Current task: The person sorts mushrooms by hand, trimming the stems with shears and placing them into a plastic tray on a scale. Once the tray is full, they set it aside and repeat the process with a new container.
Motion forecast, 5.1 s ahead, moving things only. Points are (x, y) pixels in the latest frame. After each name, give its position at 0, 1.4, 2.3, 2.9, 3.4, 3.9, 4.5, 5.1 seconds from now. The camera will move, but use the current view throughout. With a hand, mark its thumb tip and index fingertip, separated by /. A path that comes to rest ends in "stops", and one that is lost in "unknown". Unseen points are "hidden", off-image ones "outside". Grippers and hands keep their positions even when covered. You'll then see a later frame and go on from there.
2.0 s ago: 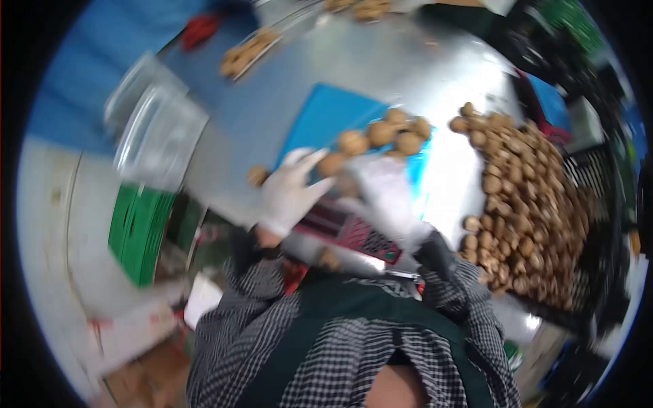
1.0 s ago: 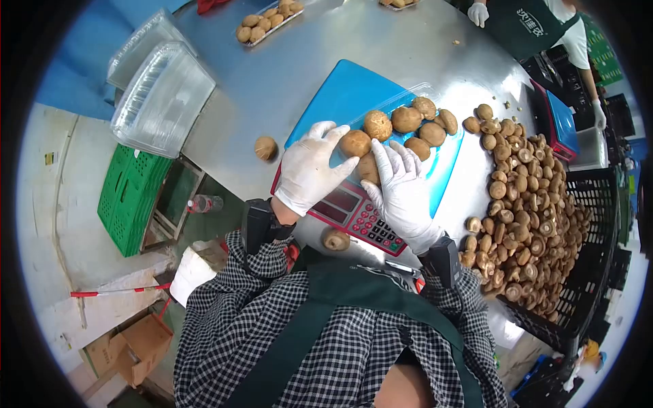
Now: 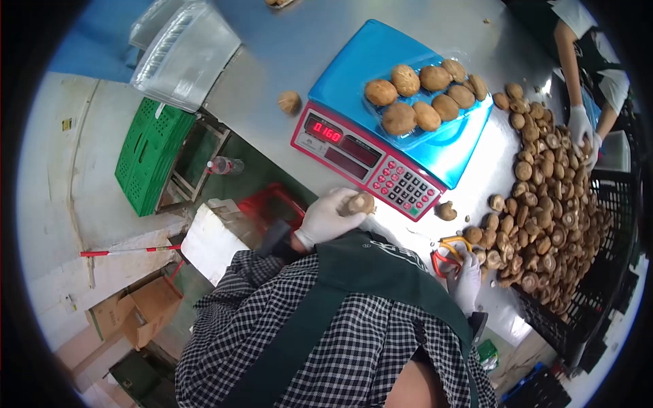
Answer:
scissors with red and yellow handles: (445, 251) (451, 336) (435, 342) (435, 336) (445, 344) (461, 323) (458, 324) (463, 328)
large round brown shiitake mushroom: (360, 204) (477, 306) (470, 312) (468, 311) (479, 307) (486, 290) (477, 293) (483, 290)
left hand: (363, 216)/(356, 195) (461, 311)/(488, 299) (454, 321)/(476, 308) (452, 320)/(475, 305) (464, 316)/(486, 302) (470, 301)/(495, 285) (463, 301)/(487, 290) (469, 302)/(490, 285)
right hand: (454, 269)/(460, 254) (416, 342)/(444, 338) (410, 342)/(427, 343) (415, 332)/(425, 341) (433, 335)/(429, 339) (438, 327)/(459, 329) (437, 326)/(456, 336) (443, 330)/(463, 334)

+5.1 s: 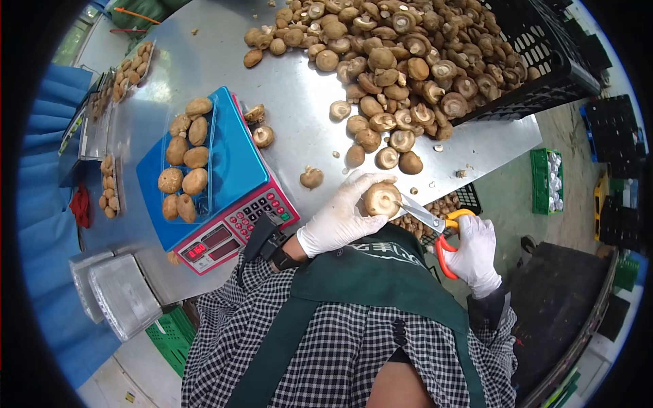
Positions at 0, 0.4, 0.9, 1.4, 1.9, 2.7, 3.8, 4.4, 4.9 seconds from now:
scissors with red and yellow handles: (441, 227) (436, 225) (429, 227) (424, 213) (378, 199) (362, 194) stops
large round brown shiitake mushroom: (382, 201) (382, 203) (375, 208) (355, 192) (324, 188) (298, 198) (173, 169) (170, 176) (173, 176)
left hand: (388, 223)/(393, 182) (386, 224)/(393, 184) (380, 227)/(388, 193) (363, 206)/(364, 174) (313, 178)/(328, 167) (308, 209)/(296, 174) (194, 215)/(171, 199) (199, 218)/(173, 199) (186, 226)/(158, 207)
right hand: (430, 248)/(455, 226) (429, 243)/(459, 222) (421, 250)/(454, 229) (417, 232)/(437, 216) (387, 209)/(397, 189) (318, 188)/(315, 180) (183, 171)/(160, 154) (188, 182)/(169, 167) (186, 181)/(167, 166)

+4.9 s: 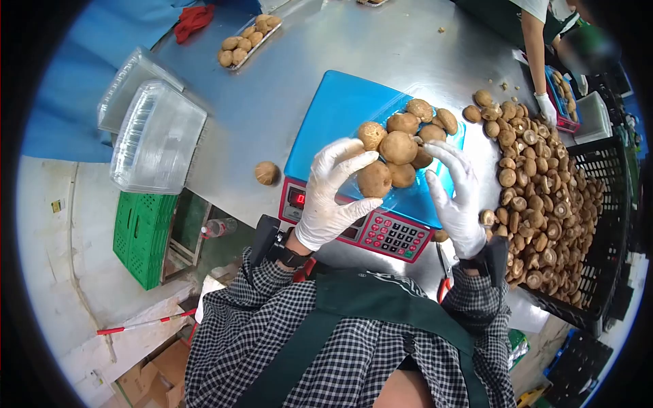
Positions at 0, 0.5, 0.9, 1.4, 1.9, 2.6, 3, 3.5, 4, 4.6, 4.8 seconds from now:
brown shiitake mushroom: (374, 180) (439, 236) hidden hidden hidden hidden hidden hidden hidden hidden hidden
long-stemmed brown shiitake mushroom: hidden hidden hidden (543, 222) (541, 217) (509, 229) (550, 244) (536, 240) (494, 227) (415, 232) (397, 212)
left hand: (383, 205)/(374, 157) (427, 257)/(444, 210) (497, 231)/(508, 210) (537, 224)/(539, 203) (533, 201)/(536, 213) (504, 239)/(507, 219) (544, 254)/(541, 232) (528, 242)/(530, 218) (471, 203)/(489, 216) (395, 194)/(422, 219) (353, 190)/(380, 200)
right hand: (422, 177)/(427, 149) (452, 251)/(449, 223) (487, 308)/(494, 298) (513, 282)/(516, 273) (531, 263)/(534, 252) (550, 234)/(561, 229) (538, 253)/(557, 241) (521, 259)/(547, 226) (498, 245)/(502, 215) (418, 252)/(420, 213) (394, 236)/(402, 199)

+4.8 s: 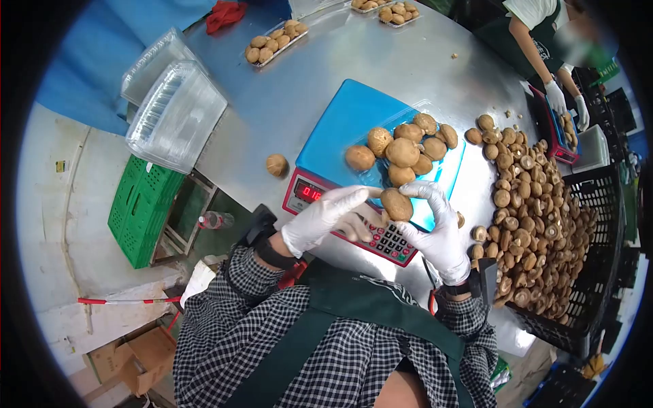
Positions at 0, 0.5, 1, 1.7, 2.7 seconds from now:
long-stemmed brown shiitake mushroom: (397, 204) (375, 177) stops
left hand: (359, 180)/(382, 195) (368, 183)/(371, 147) (368, 186)/(375, 154) (374, 178)/(380, 150) (308, 125)/(311, 108)
right hand: (392, 229)/(402, 195) (375, 198)/(384, 176) (390, 194)/(390, 178) (456, 173)/(457, 171) (615, 237)/(615, 216)

